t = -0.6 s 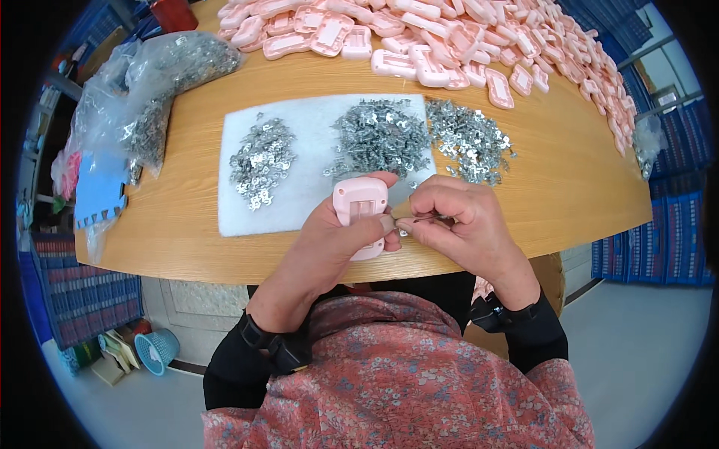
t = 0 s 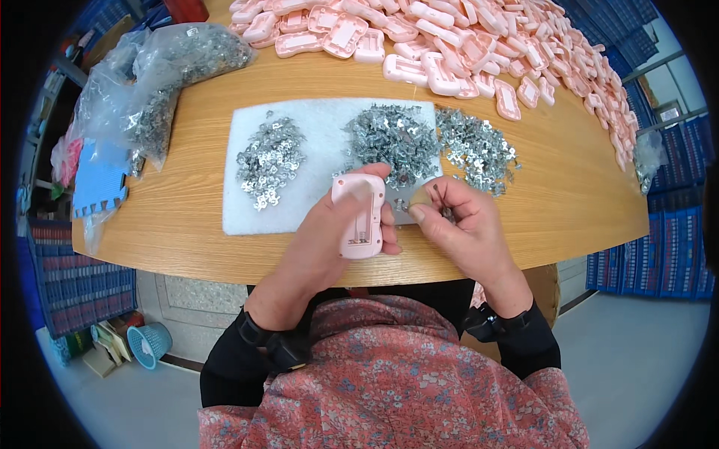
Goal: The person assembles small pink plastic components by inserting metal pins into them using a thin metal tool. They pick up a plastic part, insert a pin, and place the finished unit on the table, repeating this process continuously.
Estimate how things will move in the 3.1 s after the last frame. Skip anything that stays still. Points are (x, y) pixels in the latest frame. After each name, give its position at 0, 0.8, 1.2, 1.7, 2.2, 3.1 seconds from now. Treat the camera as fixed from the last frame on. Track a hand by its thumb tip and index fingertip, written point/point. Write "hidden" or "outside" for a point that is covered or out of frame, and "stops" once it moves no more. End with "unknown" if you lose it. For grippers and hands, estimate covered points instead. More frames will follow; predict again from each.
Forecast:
pink plastic battery housing: (358, 216) (376, 237) (381, 242) (381, 234) (351, 230) (352, 223)
thin metal tool: (444, 211) (432, 205) (428, 215) (435, 215) (419, 201) (384, 226)
left hand: (364, 186)/(388, 175) (362, 184)/(395, 193) (369, 196)/(394, 195) (374, 212)/(393, 194) (360, 205)/(391, 208) (359, 191)/(395, 193)
right hand: (415, 214)/(417, 212) (406, 204)/(410, 193) (397, 220)/(393, 218) (412, 207)/(411, 187) (385, 216)/(390, 199) (388, 236)/(387, 217)

